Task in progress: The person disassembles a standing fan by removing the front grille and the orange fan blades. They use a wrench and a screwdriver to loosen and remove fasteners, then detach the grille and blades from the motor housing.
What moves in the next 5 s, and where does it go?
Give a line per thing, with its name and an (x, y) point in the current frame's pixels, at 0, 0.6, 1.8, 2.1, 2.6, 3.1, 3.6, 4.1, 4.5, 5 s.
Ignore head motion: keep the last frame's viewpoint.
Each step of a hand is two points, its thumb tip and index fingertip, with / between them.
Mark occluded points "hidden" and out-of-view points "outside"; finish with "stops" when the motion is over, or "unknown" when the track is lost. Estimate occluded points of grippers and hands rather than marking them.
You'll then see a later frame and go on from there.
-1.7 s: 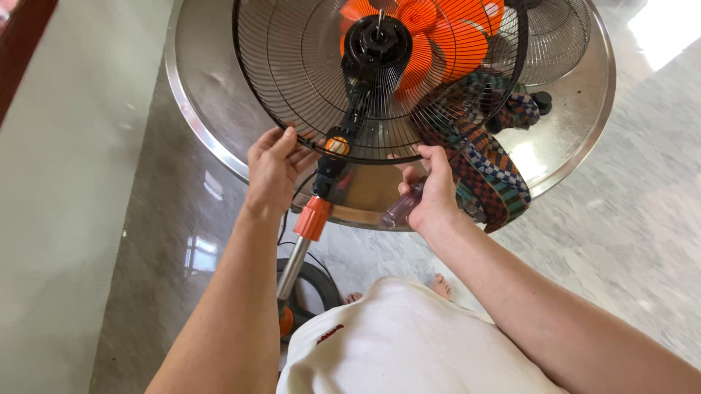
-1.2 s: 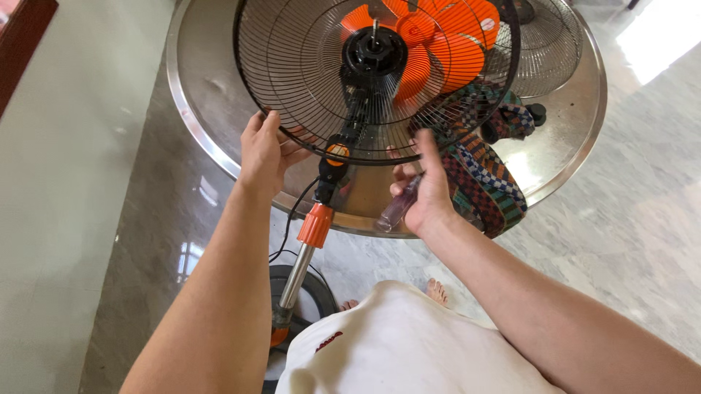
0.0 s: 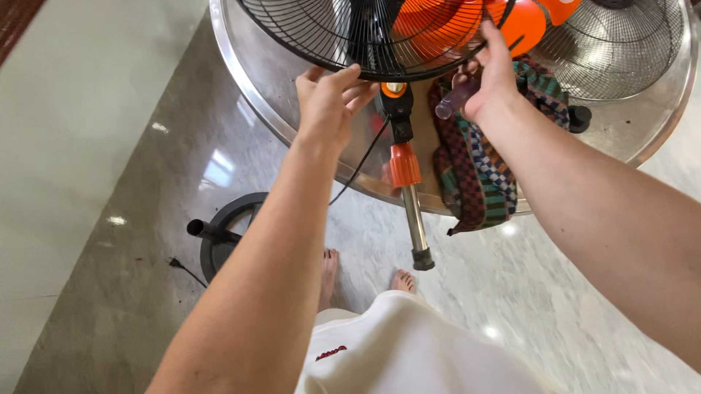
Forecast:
black plastic grille ring: (375, 22) (391, 1) outside outside outside outside outside (339, 9) (343, 5) (375, 67)
fan head with rear grille and pole: (386, 60) (407, 69) (379, 74) (381, 74) (379, 73) (374, 71) (374, 72) (373, 75) (381, 70) (388, 80)
screwdriver with translucent handle: (460, 96) (485, 102) (479, 149) stops
left hand: (350, 69)/(326, 68) (382, 101)/(374, 102) (318, 105)/(318, 92) (255, 52)/(279, 57) (229, 46)/(247, 54) (208, 9)/(230, 33) (210, 25)/(222, 28) outside/(210, 4) outside/(212, 16) (259, 71)/(269, 79)
right hand: (487, 24)/(475, 45) (479, 104)/(489, 87) (365, 113)/(359, 115) (368, 115)/(369, 120) (353, 118)/(350, 119) (348, 109)/(349, 107) (406, 99)/(379, 106) (386, 119)/(377, 120) (371, 107)/(376, 109) (341, 116)/(343, 105)

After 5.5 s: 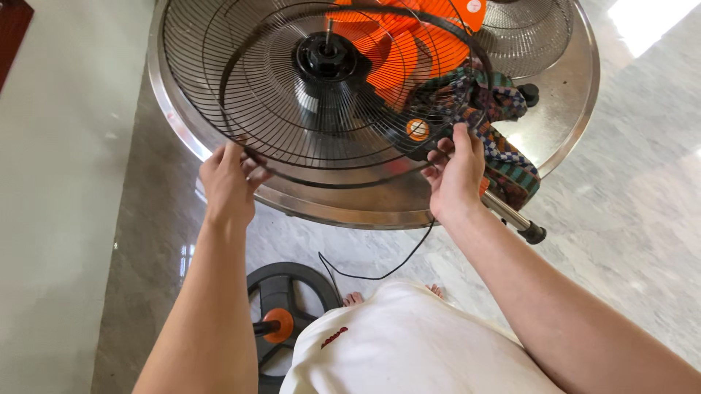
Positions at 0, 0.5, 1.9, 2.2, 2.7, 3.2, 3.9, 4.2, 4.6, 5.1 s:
black plastic grille ring: (355, 96) (346, 84) (395, 131) (394, 126) (395, 130) (446, 185) (447, 171) (429, 182) (413, 192) (415, 187)
fan head with rear grille and pole: (375, 105) (375, 105) (347, 84) (339, 76) (382, 67) (311, 42) (264, 76) (282, 75) (277, 76) (309, 145)
left hand: (239, 142)/(251, 142) (262, 164)/(260, 155) (403, 100)/(372, 98) (390, 90)/(373, 85) (423, 97)/(391, 88) (335, 42)/(327, 43) (295, 81)/(289, 82) (328, 91)/(302, 93) (346, 132)/(294, 131) (361, 225)/(321, 225)
right hand: (464, 124)/(456, 130) (475, 111)/(460, 108) (523, 146)/(505, 145) (528, 144)/(509, 152) (512, 120)/(503, 133) (601, 176)/(586, 172) (611, 178)/(595, 168) (569, 184)/(558, 179) (537, 179)/(524, 182) (533, 168)/(521, 177)

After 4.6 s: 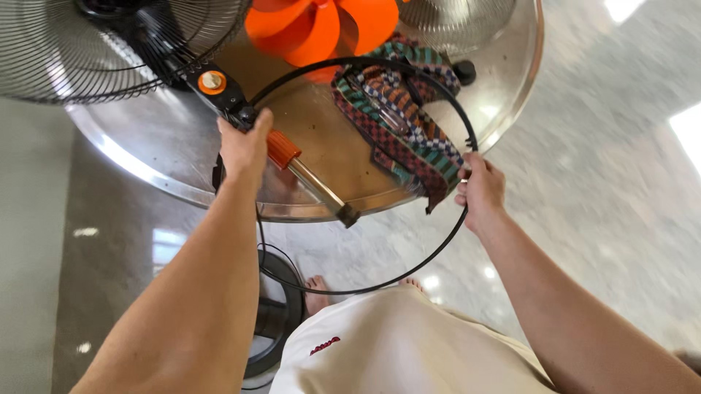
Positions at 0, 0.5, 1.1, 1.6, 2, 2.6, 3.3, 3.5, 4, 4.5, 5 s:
black plastic grille ring: (348, 175) (350, 169) (316, 226) (248, 319) (247, 291) (260, 253) (257, 335) (239, 343) (250, 368) outside outside
fan head with rear grille and pole: (181, 57) (230, 131) (230, 131) (230, 131) (196, 145) (218, 103) (211, 41) (201, 51) stops
black power cord: (262, 235) (262, 235) (262, 235) (262, 235) (262, 235) (262, 235) (262, 235) (262, 235) (235, 219) (143, 189) (253, 224)
left hand: (268, 116)/(217, 116) (294, 212)/(257, 214) (244, 334)/(254, 332) outside outside (147, 369)/(157, 362) outside outside outside outside outside
right hand: (470, 155)/(460, 158) (469, 143)/(458, 153) (414, 162)/(413, 180) (333, 219)/(342, 192) (247, 211)/(268, 186) (291, 152)/(308, 136) (301, 78)/(288, 53) (247, 168)/(219, 165) (224, 210)/(217, 209) (280, 29)/(277, 30) (289, 256)/(294, 259)

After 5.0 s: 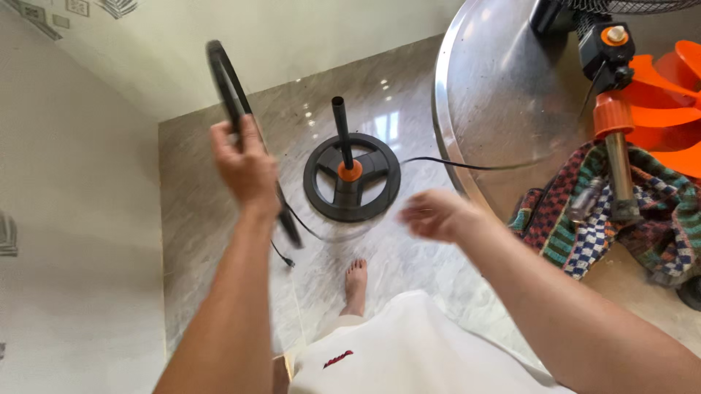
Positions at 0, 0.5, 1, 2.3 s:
black plastic grille ring: (254, 144) (320, 164) (266, 158) (330, 104)
black power cord: (438, 161) (438, 161) (362, 213) (375, 209)
left hand: (245, 117)/(250, 129) (278, 165)/(291, 171) (263, 241)/(198, 253) (276, 208)/(278, 205)
right hand: (406, 203)/(402, 211) (351, 162)/(344, 185) (412, 138)/(389, 171) (275, 220)/(281, 233)

